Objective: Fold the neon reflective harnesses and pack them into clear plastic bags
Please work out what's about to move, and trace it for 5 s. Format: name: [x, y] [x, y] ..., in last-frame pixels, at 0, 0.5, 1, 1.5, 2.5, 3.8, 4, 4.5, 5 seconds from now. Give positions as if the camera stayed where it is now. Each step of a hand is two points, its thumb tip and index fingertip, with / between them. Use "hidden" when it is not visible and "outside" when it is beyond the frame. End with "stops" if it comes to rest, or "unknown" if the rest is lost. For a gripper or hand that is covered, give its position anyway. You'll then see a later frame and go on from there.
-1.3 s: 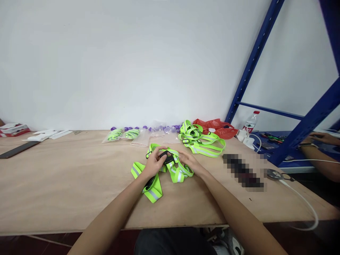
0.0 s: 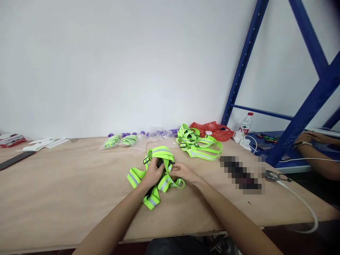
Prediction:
neon green reflective harness: [165, 169] [167, 159] [165, 162] [162, 163] [161, 162] [167, 172] [166, 180] [183, 182] [188, 188]
left hand: [166, 160]/[165, 156] [168, 165]/[169, 155] [160, 160]/[163, 160] [158, 169]/[147, 173] [141, 145]/[142, 154] [167, 147]/[169, 148] [169, 146]/[173, 142] [161, 182]/[168, 168] [164, 210]/[166, 188]
right hand: [169, 171]/[167, 170] [185, 151]/[186, 155] [191, 151]/[192, 147] [189, 151]/[193, 148] [185, 155]/[189, 157] [164, 186]/[167, 174] [164, 174]/[168, 172] [189, 138]/[188, 139] [208, 171]/[225, 176]

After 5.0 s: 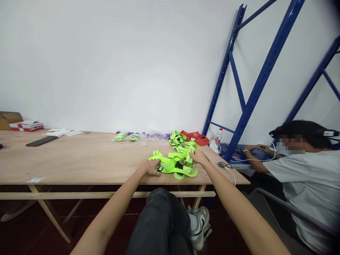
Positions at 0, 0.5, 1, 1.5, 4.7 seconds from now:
neon green reflective harness: [174, 163] [171, 164] [172, 163] [164, 156] [165, 153]
left hand: [159, 175]/[161, 164] [164, 146]/[167, 143] [150, 136]/[156, 131] [157, 127]/[155, 124] [156, 145]/[156, 146]
right hand: [186, 154]/[194, 156] [167, 150]/[167, 140] [195, 124]/[191, 122] [197, 124]/[193, 124] unknown

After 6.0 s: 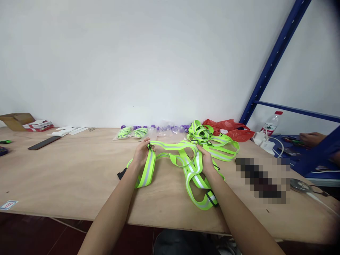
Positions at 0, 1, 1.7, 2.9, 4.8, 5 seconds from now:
neon green reflective harness: [180, 160] [178, 160] [166, 168] [167, 172] [179, 183] [179, 198]
left hand: [151, 141]/[148, 139] [140, 135]/[138, 132] [116, 147]/[114, 150] [162, 181]/[155, 171] [219, 74]/[167, 118] unknown
right hand: [196, 145]/[195, 145] [188, 155]/[187, 144] [188, 148]/[187, 150] [189, 171]/[189, 178] [206, 155]/[199, 152] [201, 150]/[194, 143]

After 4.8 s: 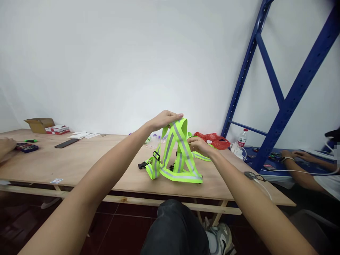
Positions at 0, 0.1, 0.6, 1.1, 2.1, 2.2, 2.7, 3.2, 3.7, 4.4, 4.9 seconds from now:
neon green reflective harness: [175, 154] [175, 159] [170, 175] [171, 170] [182, 160] [182, 161] [179, 166] [179, 152] [175, 142] [168, 145] [167, 146]
left hand: [186, 115]/[172, 125] [186, 110]/[174, 125] [189, 114]/[174, 127] [181, 120]/[165, 121] [187, 138]/[185, 137] [188, 139]/[185, 139] [190, 141]/[185, 139] [158, 113]/[156, 108] [147, 119]/[145, 119] [131, 98]/[133, 97] [129, 107]/[129, 107]
right hand: [189, 146]/[186, 145] [186, 142]/[183, 139] [167, 147]/[165, 148] [167, 149]/[169, 147] [181, 131]/[177, 130] [182, 134]/[175, 130] [186, 138]/[184, 132] [213, 119]/[214, 117] [213, 112]/[216, 115] [206, 121]/[217, 126] [207, 127]/[207, 123]

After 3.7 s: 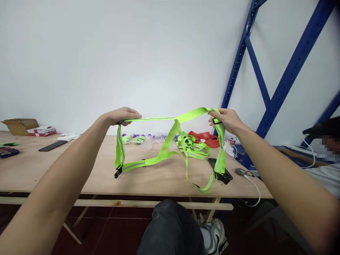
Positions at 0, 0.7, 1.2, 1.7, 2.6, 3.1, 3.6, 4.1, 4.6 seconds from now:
neon green reflective harness: [170, 142] [162, 146] [162, 147] [160, 151] [162, 166] [162, 168] [161, 166] [162, 164] [164, 163]
left hand: [141, 120]/[139, 119] [123, 98]/[125, 96] [122, 106]/[121, 107] [127, 115]/[129, 112] [156, 143]/[158, 141] [149, 152]/[149, 146] [171, 194]/[175, 182] [178, 182]/[176, 173] [178, 183]/[175, 174]
right hand: [206, 111]/[209, 114] [200, 120]/[210, 125] [201, 127]/[201, 122] [191, 127]/[191, 122] [184, 149]/[185, 151] [185, 152]/[184, 148] [193, 183]/[194, 174] [213, 180]/[214, 180] [211, 181]/[215, 182]

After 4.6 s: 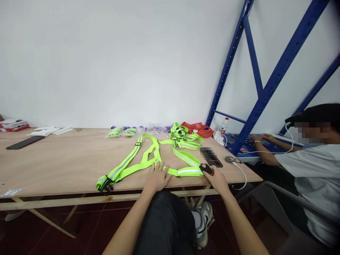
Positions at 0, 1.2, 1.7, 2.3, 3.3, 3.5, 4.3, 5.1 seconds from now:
neon green reflective harness: [157, 156] [156, 154] [156, 155] [155, 154] [154, 157] [154, 156] [152, 157] [149, 158]
left hand: [172, 174]/[169, 166] [161, 179]/[159, 171] [156, 181]/[155, 173] [194, 180]/[186, 168] [169, 172]/[169, 161] [167, 171]/[169, 162] [132, 181]/[135, 169] [103, 163]/[106, 161]

